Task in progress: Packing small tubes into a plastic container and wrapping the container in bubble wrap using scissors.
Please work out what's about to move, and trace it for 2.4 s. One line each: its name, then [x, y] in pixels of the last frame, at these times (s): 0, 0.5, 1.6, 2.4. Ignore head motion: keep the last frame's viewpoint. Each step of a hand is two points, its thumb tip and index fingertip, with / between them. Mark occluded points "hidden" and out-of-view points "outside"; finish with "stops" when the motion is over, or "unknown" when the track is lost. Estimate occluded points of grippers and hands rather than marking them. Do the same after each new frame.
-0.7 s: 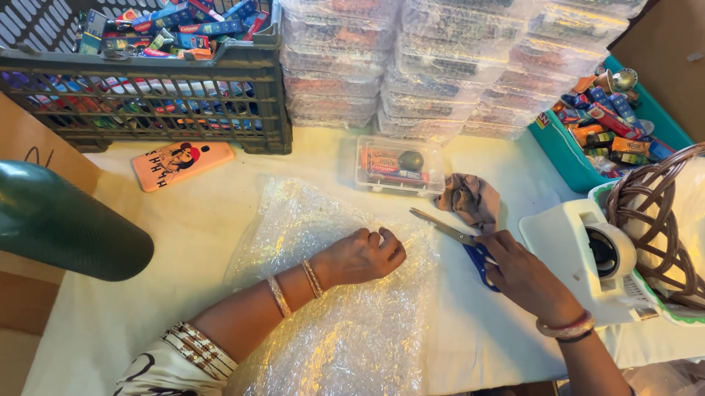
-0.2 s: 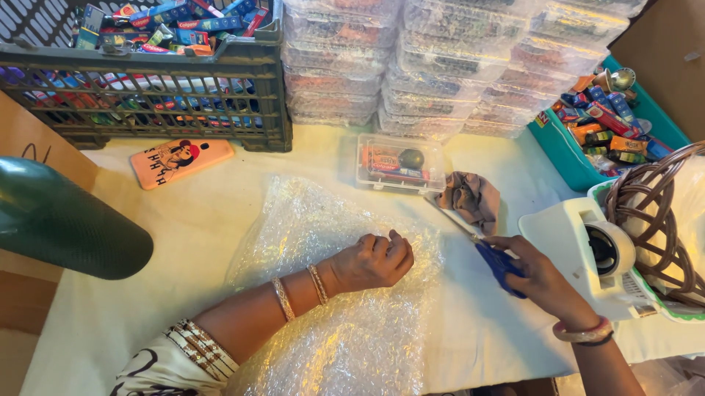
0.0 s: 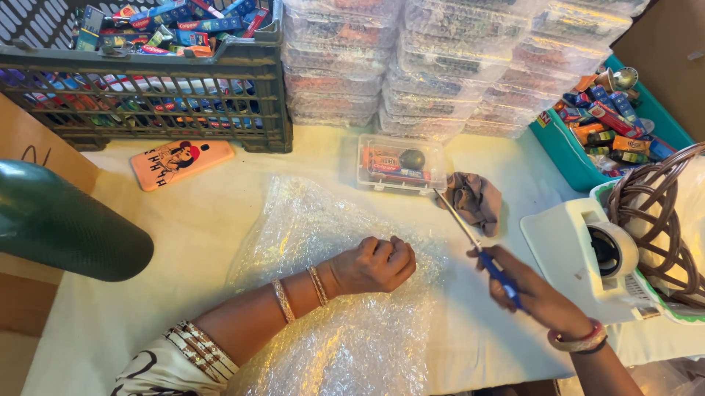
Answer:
blue-handled scissors: [480, 251] [456, 274] [438, 258] [443, 256]
left hand: [395, 256]/[401, 246] [403, 265]/[403, 255] [406, 267]/[405, 258] [405, 269]/[406, 260]
right hand: [491, 284]/[473, 257] [475, 302]/[449, 285] [470, 277]/[434, 275] [464, 276]/[451, 280]

